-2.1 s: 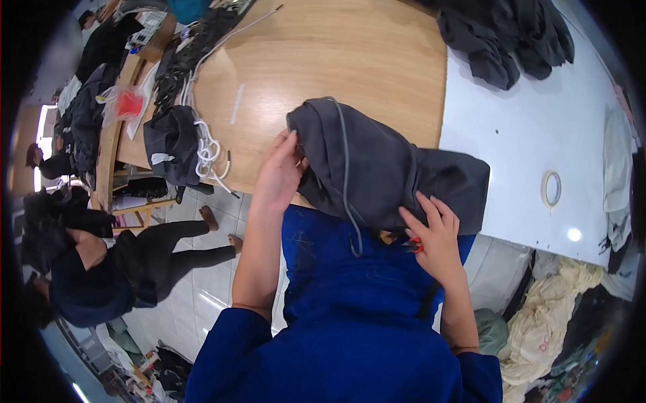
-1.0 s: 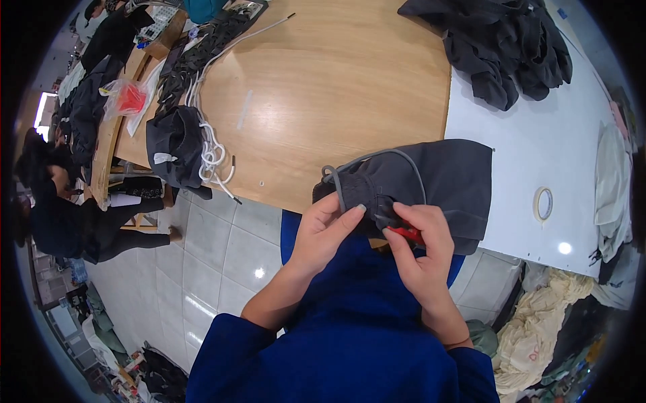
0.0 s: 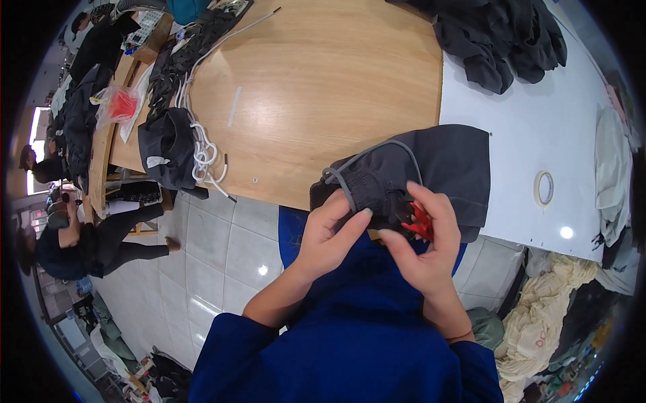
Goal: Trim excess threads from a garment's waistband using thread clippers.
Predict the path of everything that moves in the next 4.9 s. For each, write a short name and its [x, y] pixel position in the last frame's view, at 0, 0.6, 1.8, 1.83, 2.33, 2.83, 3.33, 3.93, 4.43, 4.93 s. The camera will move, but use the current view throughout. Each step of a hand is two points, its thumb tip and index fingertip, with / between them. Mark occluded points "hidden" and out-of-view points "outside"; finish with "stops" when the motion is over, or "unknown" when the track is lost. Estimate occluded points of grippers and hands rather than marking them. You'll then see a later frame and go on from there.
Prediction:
dark gray drawstring shorts: [414, 178] [396, 179] [397, 173] [395, 174] [385, 171] stops
red thread clippers: [418, 221] [492, 221] [445, 211] [458, 208] [482, 227] [477, 222] [410, 230] [423, 234] [425, 242] [441, 247]
left hand: [364, 212]/[376, 201] [317, 167]/[313, 145] [368, 192]/[374, 185] [360, 188]/[367, 182] [311, 172]/[306, 154] [377, 220]/[372, 210] [352, 199]/[357, 193] [349, 196]/[368, 187] [389, 215]/[394, 206] [399, 224]/[398, 218]
right hand: [388, 225]/[407, 192] [490, 200]/[482, 185] [419, 190]/[420, 183] [437, 189]/[437, 181] [470, 208]/[457, 213] [463, 207]/[456, 200] [404, 227]/[403, 215] [400, 219]/[400, 209] [401, 226]/[408, 216] [416, 238]/[420, 234]

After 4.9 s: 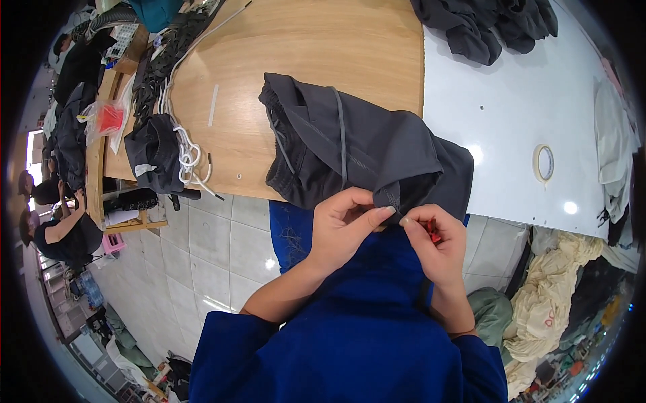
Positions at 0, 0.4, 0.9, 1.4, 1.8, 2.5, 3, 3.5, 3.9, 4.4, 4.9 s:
dark gray drawstring shorts: [365, 152] [367, 153] [368, 154] [366, 154] [364, 154] [363, 157] [364, 158] [362, 159] [357, 167] stops
red thread clippers: [432, 233] [435, 215] [420, 218] [417, 213] [429, 199] [454, 191] [446, 188] [383, 219] [443, 204] [450, 203] [448, 207]
left hand: [385, 211]/[383, 204] [374, 197]/[378, 186] [378, 200]/[380, 189] [381, 202]/[383, 190] [371, 197]/[384, 193] [351, 189]/[364, 201] [341, 179]/[344, 192] [286, 166]/[313, 160] [293, 173]/[309, 191] [368, 222]/[369, 174] [361, 205]/[359, 195]
right hand: [405, 224]/[408, 220] [417, 224]/[426, 200] [408, 219]/[420, 195] [408, 220]/[420, 197] [411, 198]/[419, 174] [429, 182]/[424, 192] [424, 182]/[415, 187] [379, 217]/[373, 212] [438, 178]/[423, 195] [435, 190]/[417, 190] [431, 193]/[414, 185]

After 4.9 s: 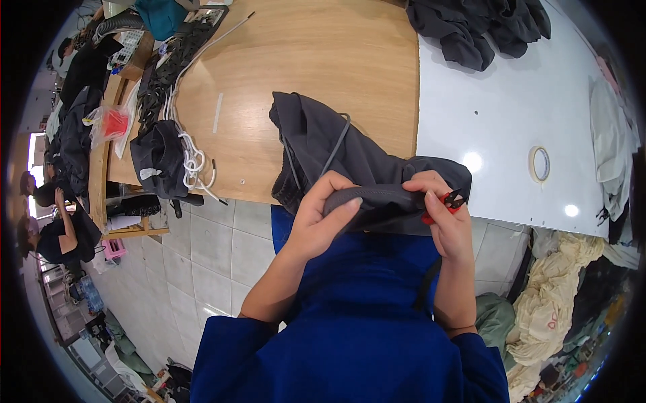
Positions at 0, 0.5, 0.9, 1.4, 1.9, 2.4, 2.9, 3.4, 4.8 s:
red thread clippers: [443, 207] [422, 223] [433, 218] [437, 207] [428, 211] [409, 217] [403, 215] [402, 218] [403, 222]
left hand: [359, 206]/[357, 197] [367, 213]/[366, 185] [378, 221]/[380, 204] [383, 230]/[383, 215] [374, 208]/[374, 196] [376, 208]/[378, 197] [380, 215]/[381, 200] [378, 218]/[382, 204] [376, 224]/[384, 210]
right hand: [426, 194]/[409, 187] [385, 213]/[387, 204] [391, 218]/[395, 212] [394, 213]/[395, 206] [415, 215]/[421, 193] [397, 220]/[408, 200] [395, 221]/[403, 202] [396, 224]/[404, 206] [396, 234]/[402, 215]

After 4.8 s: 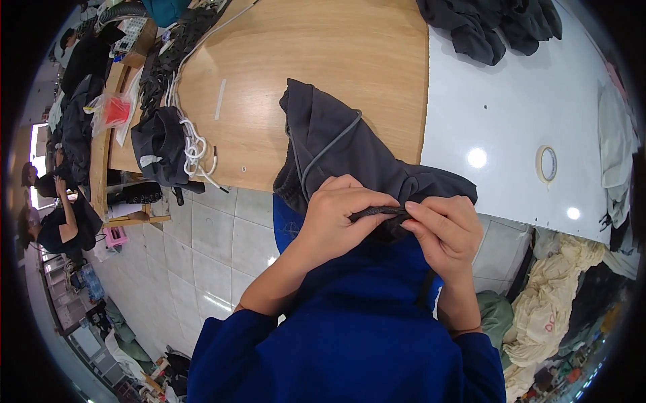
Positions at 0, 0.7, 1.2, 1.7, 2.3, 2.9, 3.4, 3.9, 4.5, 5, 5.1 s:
dark gray drawstring shorts: [356, 163] [357, 164] [358, 164] [357, 164] [363, 169] [365, 173] [359, 172] [349, 160] stops
red thread clippers: [409, 216] [402, 216] [442, 195] [418, 223] [442, 215] [489, 196] [443, 207] [452, 166] [408, 207] [410, 209] [434, 221]
left hand: [380, 216]/[389, 202] [380, 216]/[389, 202] [386, 211]/[395, 200] [368, 181]/[375, 182] [368, 167]/[372, 152] [347, 156]/[359, 150] [351, 161]/[366, 156] [383, 195]/[396, 191] [383, 192]/[392, 194] [388, 197]/[398, 191] [387, 194]/[397, 188]
right hand: [401, 227]/[409, 208] [400, 224]/[403, 205] [426, 212]/[435, 178] [383, 233]/[401, 184] [411, 207]/[422, 185] [485, 176]/[487, 168] [427, 195]/[420, 195] [443, 171]/[444, 153] [407, 212]/[415, 192] [410, 211]/[417, 193] [412, 213]/[428, 191]

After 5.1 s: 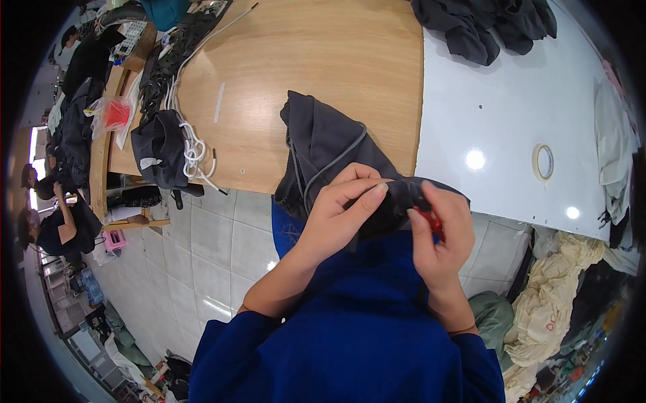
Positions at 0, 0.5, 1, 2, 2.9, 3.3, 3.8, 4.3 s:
red thread clippers: [430, 219] [426, 212] [419, 224] [430, 204] [415, 205] [434, 204] [446, 191] [417, 201]
left hand: [383, 193]/[392, 187] [394, 207]/[393, 210] [381, 179]/[386, 185] [383, 198]/[387, 189] [390, 208]/[394, 198] [389, 206]/[393, 198] [384, 201]/[388, 195] [384, 198]/[389, 189]
right hand: [407, 211]/[423, 189] [400, 201]/[398, 189] [386, 209]/[396, 188] [427, 210]/[431, 192] [411, 213]/[415, 192] [410, 209]/[417, 183] [436, 195]/[432, 180] [409, 212]/[417, 182]

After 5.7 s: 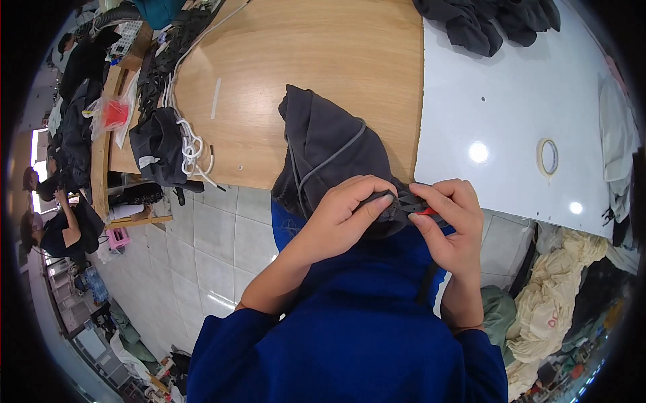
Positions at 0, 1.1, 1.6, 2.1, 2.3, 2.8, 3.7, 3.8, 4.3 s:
red thread clippers: [419, 208] [432, 206] [418, 205] [412, 200] [411, 199] [424, 197] [434, 202] [436, 213] [425, 250]
left hand: [384, 201]/[392, 199] [385, 194]/[392, 190] [376, 188]/[385, 171] [385, 196]/[382, 181] [387, 198]/[384, 182] [383, 197]/[380, 182] [377, 193]/[378, 174] [376, 199]/[382, 177] [359, 191]/[358, 176]
right hand: [413, 218]/[416, 188] [415, 216]/[419, 185] [410, 213]/[419, 185] [410, 209]/[418, 182] [409, 207]/[417, 182] [421, 206]/[425, 185] [405, 212]/[419, 175] [404, 212]/[412, 195] [415, 216]/[426, 213]

